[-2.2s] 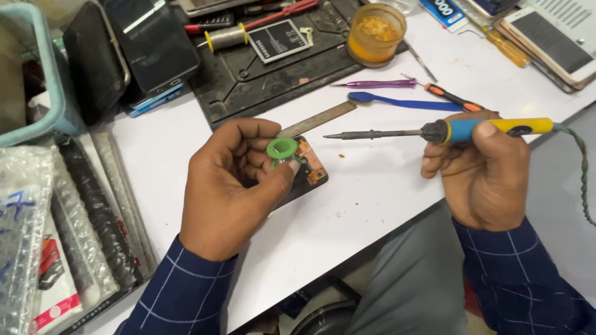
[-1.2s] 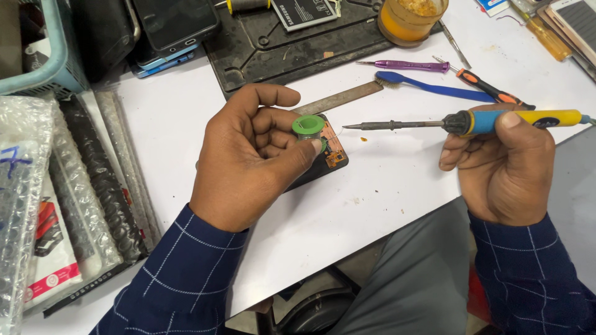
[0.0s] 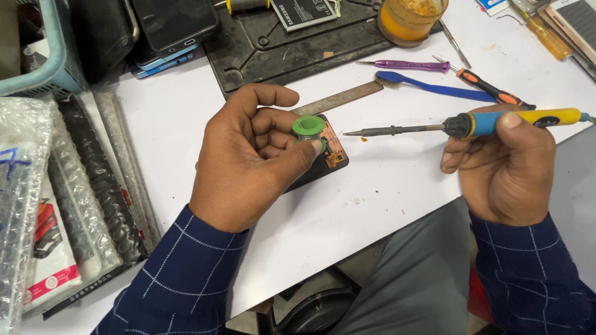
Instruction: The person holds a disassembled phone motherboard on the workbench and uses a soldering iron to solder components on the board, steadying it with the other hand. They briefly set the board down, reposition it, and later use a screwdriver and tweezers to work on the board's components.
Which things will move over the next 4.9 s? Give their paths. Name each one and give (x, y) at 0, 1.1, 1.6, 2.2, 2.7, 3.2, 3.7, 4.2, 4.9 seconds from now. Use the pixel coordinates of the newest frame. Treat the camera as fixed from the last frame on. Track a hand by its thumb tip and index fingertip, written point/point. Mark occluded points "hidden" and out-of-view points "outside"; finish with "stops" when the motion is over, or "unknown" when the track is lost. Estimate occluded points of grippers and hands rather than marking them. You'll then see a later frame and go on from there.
blue and yellow soldering iron: (480, 124) (485, 164) (482, 165) (480, 164) (479, 166) (481, 164) (489, 167) (485, 163) (483, 164)
green solder wire spool: (308, 129) (276, 144) stops
black phone panel with orange circuit: (321, 163) (299, 153) stops
left hand: (311, 147)/(294, 102) (307, 176)/(286, 132) (300, 176)/(282, 126) stops
right hand: (508, 124)/(464, 133) (507, 167)/(488, 142) (503, 171)/(496, 145) (501, 172)/(495, 143) (497, 168)/(486, 145) (503, 170)/(499, 147) (510, 171)/(502, 149) (505, 169)/(501, 145) (505, 172)/(502, 147)

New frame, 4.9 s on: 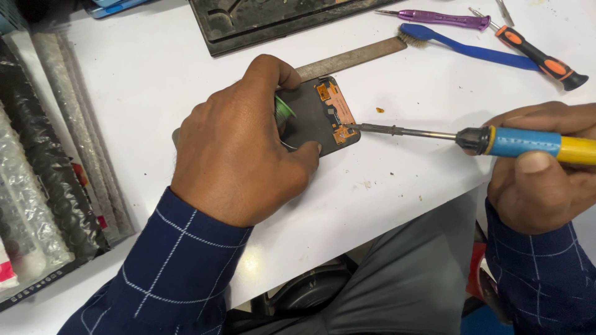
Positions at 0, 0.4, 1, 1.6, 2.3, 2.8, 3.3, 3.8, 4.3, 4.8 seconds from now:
blue and yellow soldering iron: (503, 141) (500, 144) (502, 142) (499, 144) (503, 141) (497, 144) (495, 140) (494, 141) (490, 143) (499, 141)
right hand: (528, 151)/(527, 123) (526, 150)/(529, 126) (523, 146)/(514, 126) (525, 147)/(527, 125) (524, 148)/(505, 133) (518, 151)/(498, 132) (511, 143)/(488, 130) (522, 145)/(497, 135) (514, 143)/(496, 135) (527, 145)/(498, 134)

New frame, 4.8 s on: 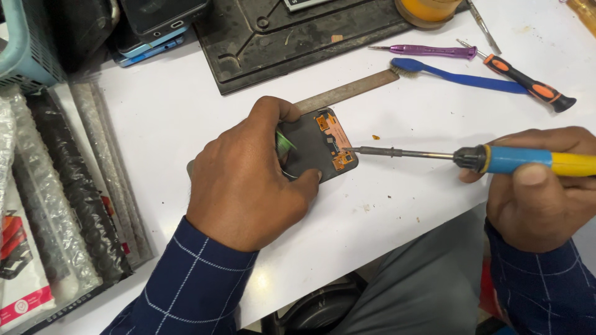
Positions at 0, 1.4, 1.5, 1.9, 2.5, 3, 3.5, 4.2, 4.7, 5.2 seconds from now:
blue and yellow soldering iron: (498, 159) (503, 200) (502, 201) (501, 202) (516, 164) (484, 149) (467, 144) (481, 147) (484, 175) (479, 177)
green solder wire spool: (283, 146) (276, 153) (277, 154) (276, 156) (279, 152) (282, 171) (279, 173) (279, 176) stops
black phone panel with orange circuit: (305, 151) (300, 156) (300, 156) (299, 157) (302, 154) (302, 162) (302, 163) (300, 172) (297, 177) (296, 177)
left hand: (314, 180)/(291, 122) (309, 179)/(285, 120) (309, 179)/(285, 120) (307, 181)/(284, 120) (310, 176)/(287, 115) (305, 184)/(293, 130) (305, 185)/(292, 134) (307, 193)/(298, 155) (304, 195)/(302, 160) (304, 197)/(301, 164)
right hand: (525, 163)/(497, 152) (520, 202)/(511, 178) (519, 206)/(509, 181) (517, 209)/(509, 181) (525, 174)/(523, 161) (501, 151)/(501, 146) (476, 149)/(478, 133) (500, 151)/(502, 138) (500, 181)/(492, 158) (493, 181)/(489, 152)

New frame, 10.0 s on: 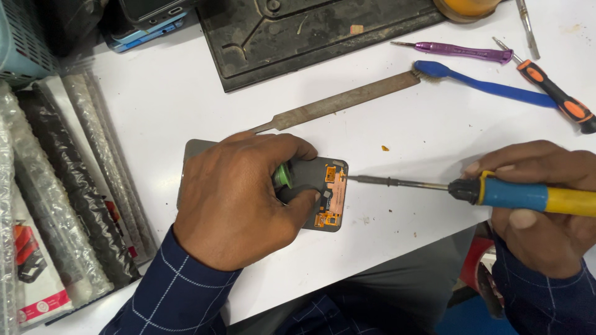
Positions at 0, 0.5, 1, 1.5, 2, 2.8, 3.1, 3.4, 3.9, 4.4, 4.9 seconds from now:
blue and yellow soldering iron: (492, 193) (494, 194) (491, 190) (503, 188) (506, 189) (491, 183) stops
left hand: (308, 199)/(307, 161) (308, 200)/(307, 163) (309, 200)/(307, 162) (309, 201)/(306, 162) (307, 202)/(301, 151) (310, 195)/(297, 144) (309, 196)/(297, 144) (308, 195)/(298, 140) (305, 197)/(296, 144) (308, 197)/(297, 145) (306, 196)/(298, 140)
right hand: (508, 202)/(514, 170) (506, 203)/(512, 167) (507, 199)/(513, 169) (517, 198)/(520, 174) (526, 201)/(518, 168) (511, 188)/(511, 165) stops

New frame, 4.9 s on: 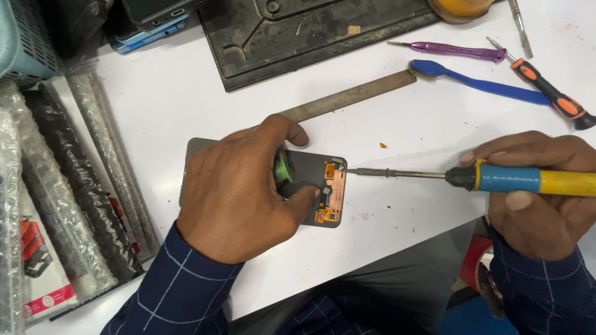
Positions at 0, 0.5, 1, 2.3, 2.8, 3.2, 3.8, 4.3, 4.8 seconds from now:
blue and yellow soldering iron: (488, 178) (492, 173) (488, 176) (483, 181) (470, 181) (462, 181) (454, 176) (453, 170) (488, 145)
green solder wire spool: (281, 168) (281, 168) (281, 169) (283, 168) (285, 170) (286, 169) (284, 165) (282, 164) (275, 150)
black phone panel with orange circuit: (302, 173) (301, 174) (301, 173) (303, 173) (301, 173) (301, 174) (300, 170) (299, 169) (292, 149)
left hand: (306, 194)/(298, 139) (307, 196)/(297, 144) (306, 197)/(297, 142) (308, 196)/(298, 139) (309, 194)/(300, 137) (308, 192)/(300, 138) (307, 192)/(298, 137) (306, 190)/(296, 136) (305, 163)/(283, 123)
right hand: (508, 185)/(508, 162) (512, 177)/(506, 158) (508, 183)/(509, 159) (498, 183)/(504, 160) (487, 183)/(486, 164) (478, 185)/(476, 163) (466, 182)/(470, 158) (466, 179)/(468, 156) (510, 156)/(495, 139)

